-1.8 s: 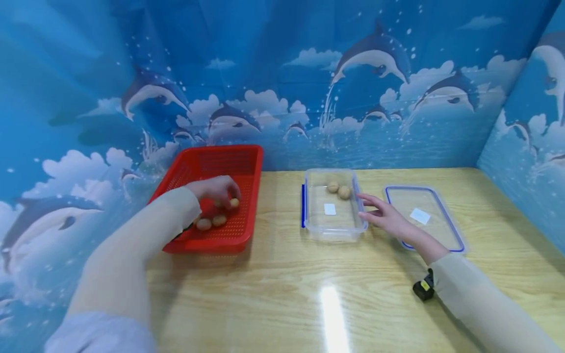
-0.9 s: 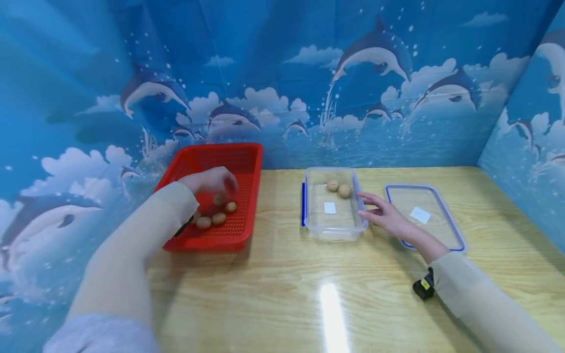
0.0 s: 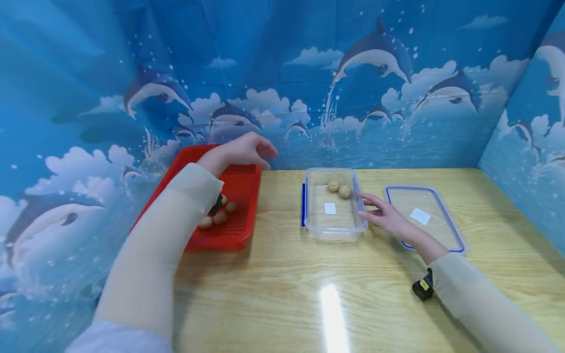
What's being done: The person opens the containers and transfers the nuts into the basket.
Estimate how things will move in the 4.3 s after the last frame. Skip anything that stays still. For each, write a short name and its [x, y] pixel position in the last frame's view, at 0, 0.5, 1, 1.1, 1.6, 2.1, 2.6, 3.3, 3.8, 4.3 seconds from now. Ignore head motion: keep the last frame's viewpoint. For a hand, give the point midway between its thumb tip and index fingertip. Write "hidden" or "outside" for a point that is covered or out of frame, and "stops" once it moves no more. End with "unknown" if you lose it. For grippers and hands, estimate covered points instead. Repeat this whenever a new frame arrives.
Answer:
light brown walnut: [333, 186] [333, 186] [333, 186] [333, 186] [333, 186] [333, 186] [333, 195] [332, 195] [328, 180] [300, 152]
left hand: [274, 162] [314, 167] [327, 176] [329, 179] [335, 186] [336, 189] [334, 195] [333, 197] [329, 182] [302, 155]

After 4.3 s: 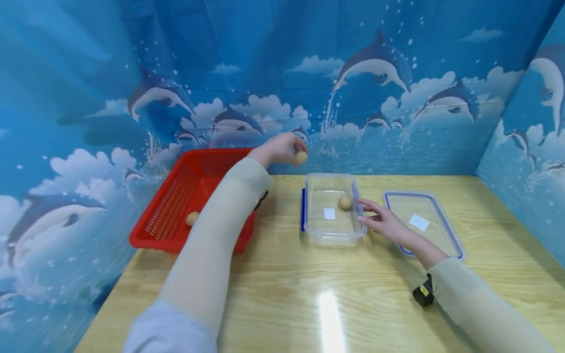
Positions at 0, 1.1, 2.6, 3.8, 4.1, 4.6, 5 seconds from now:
light brown walnut: [301, 157] [228, 171] [212, 213] hidden hidden [207, 214] [207, 214]
left hand: [303, 159] [230, 173] [214, 214] [278, 176] [299, 170] [322, 165] [336, 178]

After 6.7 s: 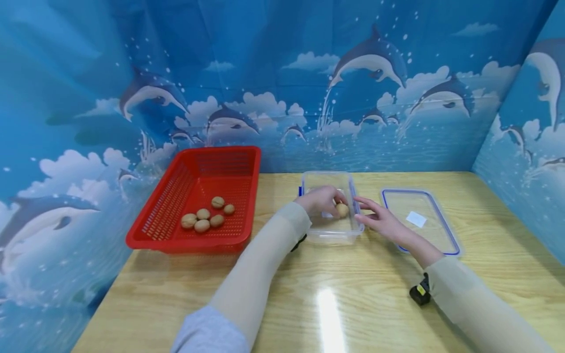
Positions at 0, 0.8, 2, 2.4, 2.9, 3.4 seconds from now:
large light brown walnut: [342, 210] [339, 189] [288, 169] [252, 170] [224, 186] [209, 201]
left hand: [343, 211] [341, 191] [292, 172] [255, 171] [226, 189] [212, 204]

